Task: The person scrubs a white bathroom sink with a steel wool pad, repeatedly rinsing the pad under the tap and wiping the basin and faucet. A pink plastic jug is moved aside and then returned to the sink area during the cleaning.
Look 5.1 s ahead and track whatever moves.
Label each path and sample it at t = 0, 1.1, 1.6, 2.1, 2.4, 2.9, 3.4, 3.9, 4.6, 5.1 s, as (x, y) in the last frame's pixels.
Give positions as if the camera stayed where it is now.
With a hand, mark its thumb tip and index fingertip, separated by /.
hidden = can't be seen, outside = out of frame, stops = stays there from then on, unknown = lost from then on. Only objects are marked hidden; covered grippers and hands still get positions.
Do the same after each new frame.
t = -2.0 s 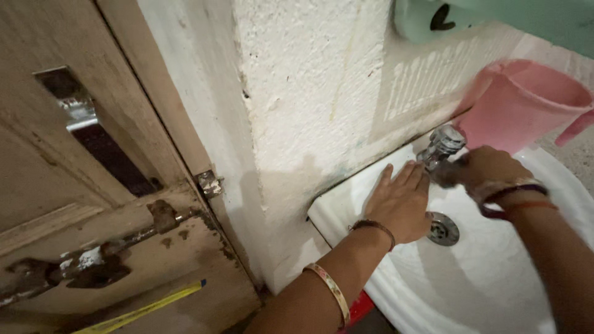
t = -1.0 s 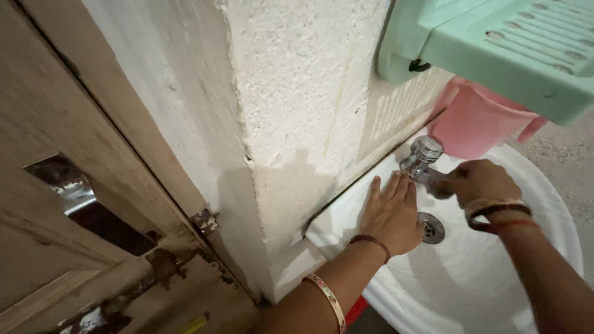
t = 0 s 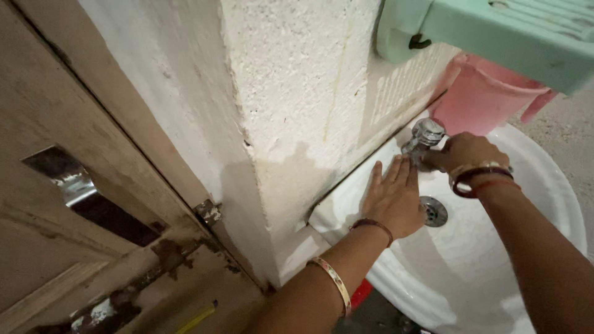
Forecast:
grey steel wool pad: (431, 161) (469, 184) (471, 191) (461, 193) (461, 226) (488, 240) (488, 157) (417, 116) hidden hidden
right hand: (425, 165)/(447, 165) (452, 155)/(443, 162) (453, 178)/(443, 178) (457, 164)/(444, 175) (458, 200)/(440, 207) (538, 214)/(501, 211) (482, 174)/(493, 157) (415, 116)/(421, 119) (413, 107)/(424, 124) (406, 124)/(417, 126)

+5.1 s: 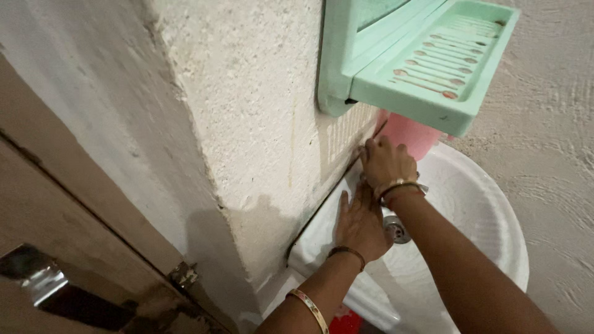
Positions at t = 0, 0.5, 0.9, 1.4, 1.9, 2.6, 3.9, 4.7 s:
grey steel wool pad: hidden (373, 155) (397, 165) (456, 191) (446, 187) hidden (431, 206) (449, 178)
right hand: (363, 151)/(373, 151) (366, 157)/(376, 146) (390, 158)/(390, 149) (412, 202)/(404, 178) (403, 195)/(407, 177) (398, 191)/(405, 190) (391, 195)/(401, 194) (402, 183)/(407, 183)

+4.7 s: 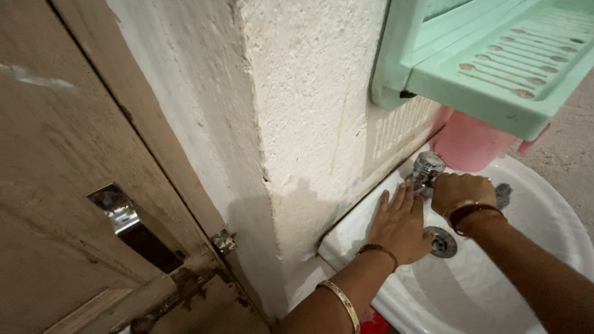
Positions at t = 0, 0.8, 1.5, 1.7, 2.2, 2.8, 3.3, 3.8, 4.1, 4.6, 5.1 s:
pink plastic jug: (473, 142) (473, 142) (473, 142) (473, 142) (473, 142) (473, 142) (473, 142) (473, 142) (489, 126) (520, 135) (425, 182)
grey steel wool pad: (499, 196) (497, 193) (496, 194) (465, 223) (464, 230) (507, 250) (531, 237) (556, 226) (563, 229) (558, 220) (523, 209)
left hand: (427, 237)/(414, 194) (428, 237)/(412, 192) (429, 234)/(416, 194) (428, 237)/(414, 195) (427, 234)/(412, 191) (433, 237)/(416, 193) (438, 208)/(428, 189) (504, 158)/(498, 107) (504, 128)/(492, 116) (545, 138)/(525, 121) (455, 214)/(442, 196)
right hand: (443, 194)/(450, 195) (445, 198)/(448, 191) (440, 202)/(446, 200) (435, 205)/(441, 204) (467, 191)/(456, 220) (538, 235)/(514, 227) (553, 211)/(534, 208) outside/(551, 194) outside/(563, 196) (588, 190)/(559, 185) (544, 179)/(522, 178)

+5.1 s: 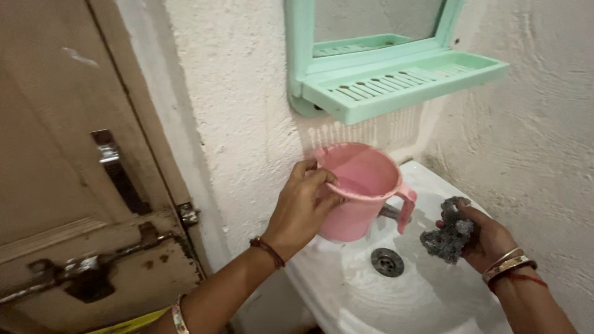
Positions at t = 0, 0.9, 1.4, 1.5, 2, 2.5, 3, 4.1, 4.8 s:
grey steel wool pad: (449, 232) (444, 218) (420, 181) (410, 182) (410, 170) (419, 162) (435, 172) (497, 250) (432, 183)
left hand: (339, 198)/(333, 184) (401, 231)/(402, 198) (430, 233)/(432, 203) (428, 235)/(430, 200) (436, 220)/(428, 187) (444, 213)/(429, 182) (442, 210)/(429, 182) (430, 218)/(425, 201) (430, 222)/(426, 204)
right hand: (463, 204)/(452, 204) (450, 206)/(449, 199) (422, 190)/(421, 176) (410, 196)/(408, 179) (407, 185)/(406, 170) (413, 174)/(418, 163) (432, 175)/(445, 177) (483, 251)/(520, 245) (425, 185)/(439, 178)

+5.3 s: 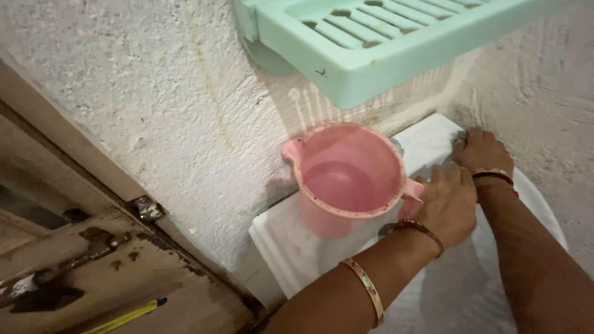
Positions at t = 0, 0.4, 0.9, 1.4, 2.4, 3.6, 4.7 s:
grey steel wool pad: (463, 138) (526, 184) (543, 263) outside (559, 225) (508, 322) (553, 276)
left hand: (462, 203)/(460, 182) (460, 204)/(455, 186) (456, 211)/(452, 182) (462, 250)/(461, 218) (513, 272)/(522, 239) outside outside/(520, 299)
right hand: (459, 140)/(473, 138) (519, 184)/(543, 188) (534, 267)/(563, 280) (456, 326)/outside (522, 243)/(545, 206) (474, 333)/(505, 320) (527, 297)/(544, 266)

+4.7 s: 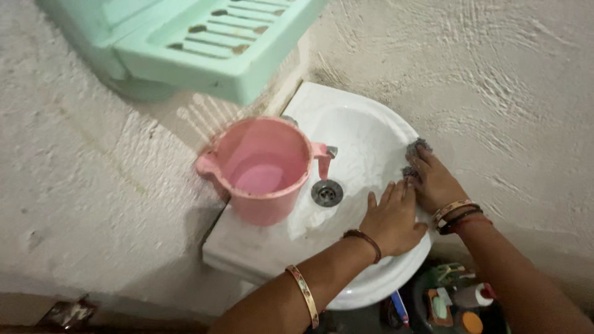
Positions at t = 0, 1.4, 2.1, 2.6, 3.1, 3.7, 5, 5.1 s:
grey steel wool pad: (416, 158) (309, 91) (394, 129) (408, 192) (399, 244) (415, 175) (405, 189) (400, 194)
left hand: (423, 228)/(407, 182) (380, 153)/(350, 125) (432, 237)/(404, 191) (402, 287)/(391, 238) (384, 289)/(381, 245) (386, 267)/(378, 233) (381, 250)/(366, 223) (382, 249)/(366, 224)
right hand: (410, 180)/(409, 154) (307, 89)/(306, 76) (396, 124)/(410, 124) (411, 185)/(429, 196) (398, 253)/(408, 250) (410, 187)/(409, 175) (403, 198)/(396, 184) (399, 204)/(393, 192)

